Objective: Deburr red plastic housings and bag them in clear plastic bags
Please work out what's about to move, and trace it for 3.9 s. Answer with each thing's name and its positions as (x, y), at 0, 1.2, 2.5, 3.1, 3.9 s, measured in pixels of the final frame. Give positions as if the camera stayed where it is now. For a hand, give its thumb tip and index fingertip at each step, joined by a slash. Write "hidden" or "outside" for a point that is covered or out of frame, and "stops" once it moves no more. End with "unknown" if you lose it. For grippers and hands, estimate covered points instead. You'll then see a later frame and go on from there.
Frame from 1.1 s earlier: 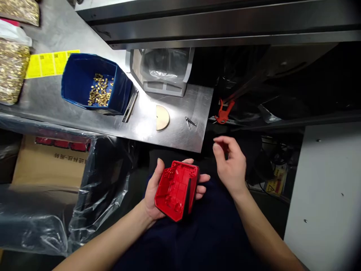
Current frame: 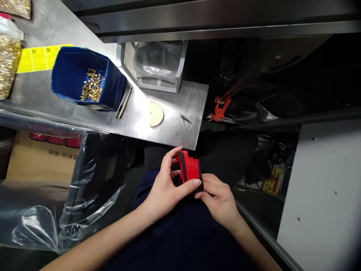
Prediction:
red and black plastic housing: (191, 170) (188, 183) (187, 171) (184, 175) (194, 158)
left hand: (199, 179)/(183, 149) (184, 157)/(188, 158) (184, 159)/(188, 157) (190, 164)/(195, 159) (194, 173)/(193, 141)
right hand: (194, 192)/(192, 193) (190, 206)/(189, 206) (188, 179)/(186, 176) (186, 187)/(184, 187) (194, 171)/(192, 179)

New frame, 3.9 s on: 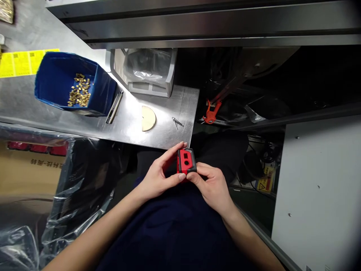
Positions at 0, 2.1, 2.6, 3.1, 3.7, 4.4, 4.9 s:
red and black plastic housing: (186, 161) (202, 155) (203, 154) (200, 158) (192, 171) (179, 175) (180, 165)
right hand: (186, 174)/(185, 182) (204, 161)/(204, 176) (204, 160)/(203, 172) (204, 159)/(198, 172) (189, 174)/(184, 177) (181, 185)/(180, 188) (186, 163)/(186, 175)

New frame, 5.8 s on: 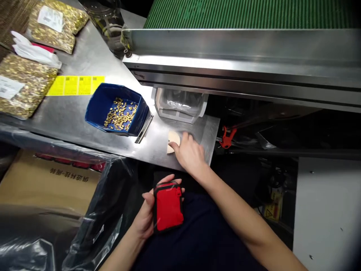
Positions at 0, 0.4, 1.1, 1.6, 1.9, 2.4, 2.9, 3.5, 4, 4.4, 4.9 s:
red and black plastic housing: (168, 207) (172, 211) (190, 234) (193, 234) (193, 235) (191, 232) (189, 231) (188, 229) (191, 229) (166, 210) (160, 202)
cream half-round felt pad: (173, 142) (195, 165) (201, 228) (201, 237) (206, 238) (203, 237) (205, 235) (202, 229) (198, 209) (185, 157) (180, 150)
left hand: (148, 188)/(171, 175) (167, 188)/(181, 184) (191, 199)/(200, 203) (195, 200)/(201, 202) (194, 200)/(202, 202) (193, 198)/(199, 200) (190, 198)/(198, 199) (188, 197)/(198, 199) (189, 197)/(198, 198) (156, 184)/(172, 182) (152, 181)/(163, 178)
right hand: (174, 143)/(183, 139) (190, 168)/(190, 165) (209, 243)/(212, 240) (211, 248)/(215, 243) (211, 245)/(217, 248) (208, 243)/(214, 249) (207, 239)/(213, 242) (203, 234)/(209, 234) (205, 222)/(206, 220) (195, 154)/(195, 149) (232, 140)/(225, 132)

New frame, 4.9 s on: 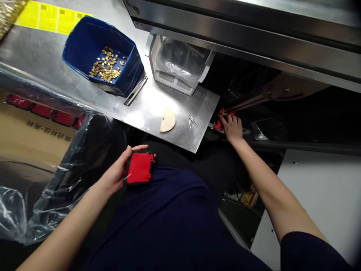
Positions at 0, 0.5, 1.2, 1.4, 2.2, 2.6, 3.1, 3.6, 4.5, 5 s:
red and black plastic housing: (139, 168) (145, 171) (154, 170) (156, 183) (153, 159) (160, 170) (171, 154) (186, 143) stops
orange air blow gun: (222, 121) (203, 164) (186, 179) (201, 171) (191, 185) (199, 175) (219, 120) (222, 116) stops
left hand: (133, 145)/(147, 147) (141, 150)/(153, 150) (156, 187)/(161, 149) (148, 203)/(171, 157) (162, 172)/(147, 137) (159, 187)/(166, 146) (171, 150)/(175, 140) (188, 135)/(184, 133) (189, 60)/(185, 61) (189, 64)/(182, 65)
right hand: (224, 124)/(219, 115) (209, 164)/(206, 160) (194, 178)/(201, 177) (201, 177)/(214, 177) (200, 188)/(205, 189) (205, 178)/(210, 180) (221, 121)/(220, 112) (219, 131)/(227, 122) (198, 150)/(202, 153) (209, 159)/(208, 166)

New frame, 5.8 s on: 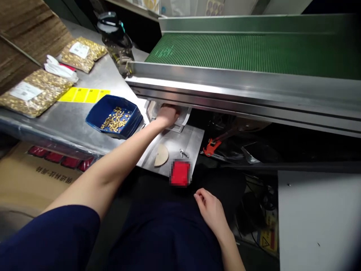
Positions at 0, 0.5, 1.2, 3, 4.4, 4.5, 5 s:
clear plastic bag: hidden hidden (175, 116) (153, 123) (214, 173) (193, 130) (192, 167)
left hand: (180, 113)/(176, 112) (178, 116)/(176, 113) (173, 116)/(172, 114) (134, 128)/(138, 133) (201, 158)/(205, 150) (180, 135)/(183, 132) (180, 173)/(174, 175)

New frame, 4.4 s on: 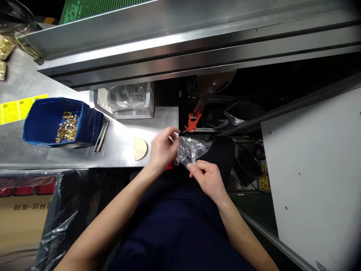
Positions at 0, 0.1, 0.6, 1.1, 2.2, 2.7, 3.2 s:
red and black plastic housing: (168, 163) (168, 163) (168, 163) (168, 163) (160, 152) (208, 148) (173, 163)
clear plastic bag: (191, 150) (149, 111) (163, 152) (141, 161) hidden (141, 144) (169, 147)
left hand: (174, 139)/(175, 130) (135, 121)/(137, 117) (153, 162)/(148, 167) (126, 150)/(121, 155) unknown
right hand: (194, 164)/(198, 178) (209, 160)/(212, 168) (151, 184)/(145, 172) (153, 193)/(150, 187) (159, 162)/(159, 164) (194, 168)/(198, 160) (180, 175)/(179, 175)

